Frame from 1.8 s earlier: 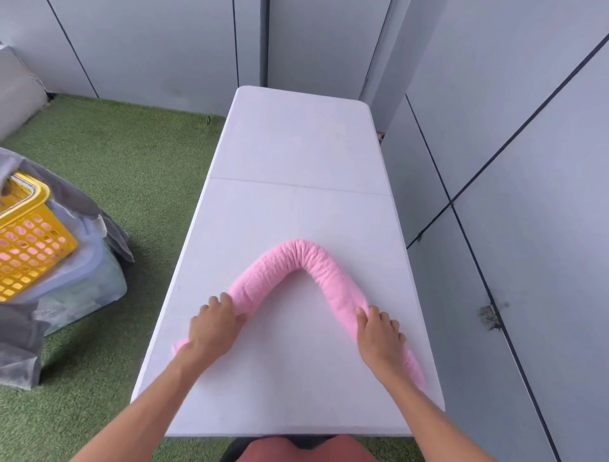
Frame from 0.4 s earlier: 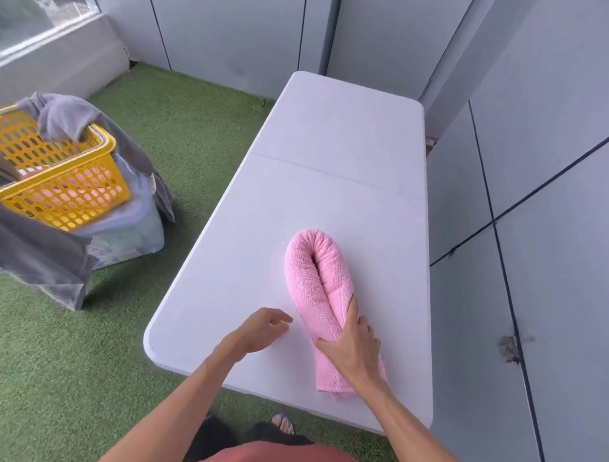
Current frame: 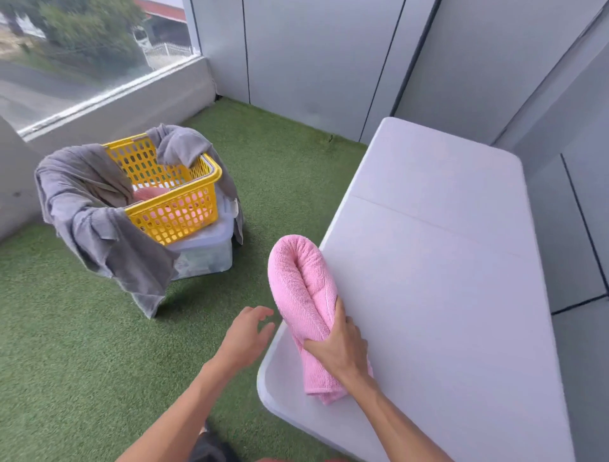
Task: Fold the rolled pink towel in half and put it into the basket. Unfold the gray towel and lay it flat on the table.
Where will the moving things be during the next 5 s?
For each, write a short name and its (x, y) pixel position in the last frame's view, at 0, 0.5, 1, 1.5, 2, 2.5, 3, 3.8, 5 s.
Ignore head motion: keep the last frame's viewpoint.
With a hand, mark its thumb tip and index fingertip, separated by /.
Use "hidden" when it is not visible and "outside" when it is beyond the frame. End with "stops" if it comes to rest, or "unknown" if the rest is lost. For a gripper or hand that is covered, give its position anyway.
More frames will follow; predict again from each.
pink towel: (308, 307) (165, 239) (147, 168) (160, 191) (165, 196) (165, 196) hidden hidden hidden
gray towel: (116, 248) (116, 248) (116, 248) (116, 248) (116, 248) (79, 205) (44, 161) (246, 49) outside
left hand: (271, 324)/(272, 312) (109, 246)/(112, 237) (83, 176)/(84, 176) (87, 190)/(76, 183) (76, 197)/(77, 198) (34, 150)/(38, 157) (7, 101)/(15, 105) outside outside
right hand: (300, 339)/(340, 296) (140, 244)/(185, 217) (125, 161)/(158, 155) (146, 196)/(171, 178) (108, 197)/(108, 191) (61, 155)/(63, 157) (45, 101)/(49, 108) outside outside

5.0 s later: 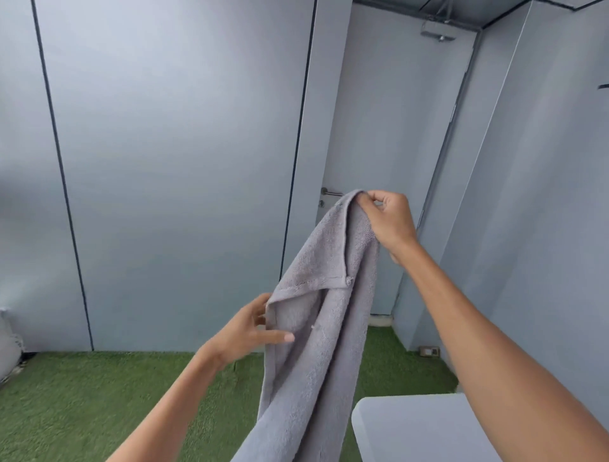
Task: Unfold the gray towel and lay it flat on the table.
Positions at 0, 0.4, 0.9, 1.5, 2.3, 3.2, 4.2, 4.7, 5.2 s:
gray towel: (316, 338) (334, 298) (322, 267) (327, 260) (319, 271) (321, 307) (412, 390) (412, 402) (436, 412)
left hand: (292, 337)/(292, 304) (305, 241)/(306, 254) (353, 210)/(334, 217) (337, 211)/(330, 220) (325, 228)/(318, 234) (311, 259)/(311, 262) (363, 383)/(366, 382) (361, 400)/(366, 399) (366, 436)/(372, 433)
right hand: (358, 192)/(355, 209) (391, 222)/(391, 232) (359, 220)/(357, 224) (338, 221)/(334, 222) (332, 230)/(333, 233) (353, 259)/(353, 256) (502, 370)/(501, 374) (523, 398)/(520, 398) (564, 436)/(563, 437)

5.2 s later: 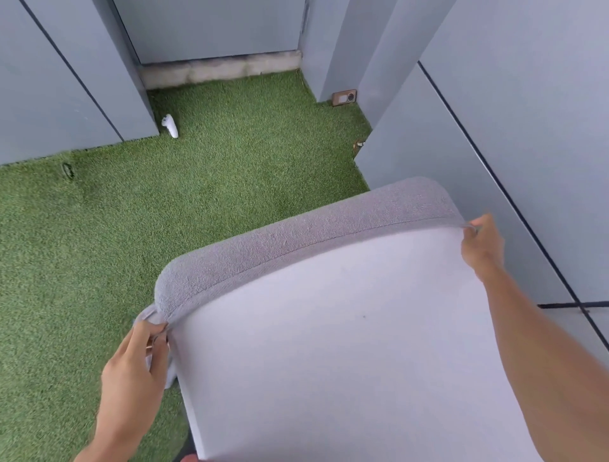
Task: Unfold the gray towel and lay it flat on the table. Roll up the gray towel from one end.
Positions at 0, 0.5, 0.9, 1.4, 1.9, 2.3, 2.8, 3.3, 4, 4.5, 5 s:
gray towel: (309, 234) (331, 281) (366, 347) outside outside outside outside outside outside outside outside
left hand: (164, 341)/(171, 339) (188, 445)/(196, 450) outside outside outside outside outside outside outside outside outside
right hand: (474, 229)/(471, 228) (514, 300)/(511, 296) (563, 381)/(555, 370) outside outside outside outside outside outside outside outside

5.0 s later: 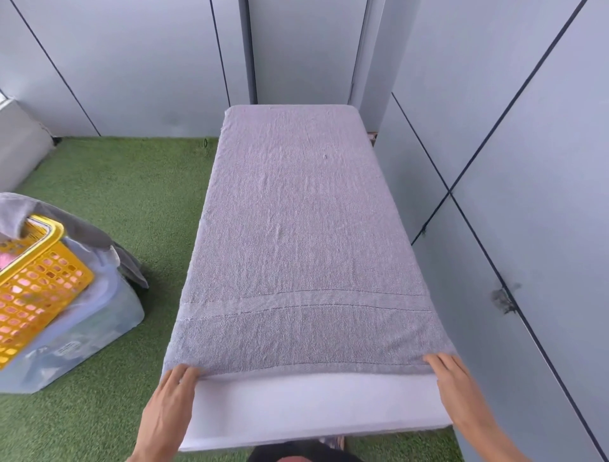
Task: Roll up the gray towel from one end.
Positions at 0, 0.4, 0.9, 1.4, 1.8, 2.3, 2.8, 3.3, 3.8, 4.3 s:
left hand: (195, 391)/(202, 379) (185, 389)/(190, 388) (186, 382)/(186, 377) (174, 403)/(180, 387) (170, 409)/(182, 381) (170, 378)/(178, 374) (169, 412)/(182, 380) (164, 392)/(175, 380) (163, 371)/(174, 360) (169, 382)/(182, 359)
right hand: (457, 399)/(428, 368) (446, 382)/(434, 375) (433, 367)/(439, 365) (441, 376)/(435, 369) (438, 374)/(435, 370) (443, 367)/(439, 369) (437, 386)/(433, 367) (460, 384)/(441, 367) (450, 365)/(440, 360) (439, 363)/(435, 351)

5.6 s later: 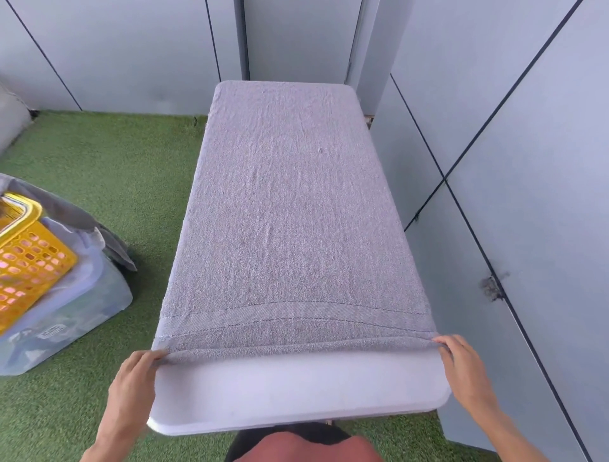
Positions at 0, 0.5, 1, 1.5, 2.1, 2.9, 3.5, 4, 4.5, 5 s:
gray towel: (290, 211) (292, 210) (291, 208) (292, 211) (293, 207) (294, 203) stops
left hand: (150, 374)/(165, 359) (149, 353)/(161, 349) (157, 364)/(168, 344) (161, 355)/(169, 343) (180, 388)/(177, 364) (166, 344)/(174, 332) (166, 347)/(176, 332) (166, 342)/(168, 329) (159, 343)/(177, 330) (159, 341)/(178, 328)
right hand: (444, 353)/(435, 346) (440, 339)/(431, 334) (440, 350)/(430, 335) (443, 339)/(432, 332) (433, 350)/(430, 329) (432, 335)/(429, 328) (428, 338)/(421, 318) (439, 332)/(430, 322) (443, 324)/(446, 321) (454, 323)/(450, 324)

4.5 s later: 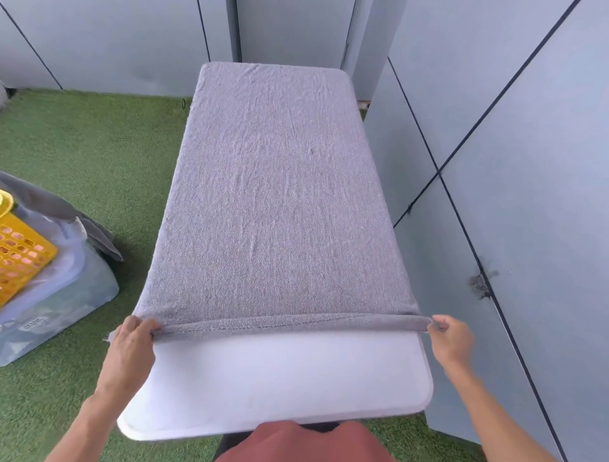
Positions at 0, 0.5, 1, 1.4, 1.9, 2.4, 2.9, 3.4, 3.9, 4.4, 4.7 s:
left hand: (135, 346)/(154, 332) (135, 345)/(155, 331) (136, 345)/(156, 332) (137, 346)/(156, 332) (136, 348)/(154, 333) (151, 363)/(157, 332) (136, 358)/(150, 339) (141, 339)/(153, 334) (143, 365)/(152, 339) (136, 346)/(147, 335) (148, 333)/(156, 323)
right hand: (428, 326)/(431, 323) (439, 326)/(434, 327) (427, 312)/(435, 330) (441, 320)/(452, 334) (435, 318)/(436, 327) (397, 346)/(394, 326) (417, 337)/(403, 325) (413, 323)/(416, 325) (418, 343)/(417, 321) (423, 333)/(410, 321) (417, 322)/(410, 312)

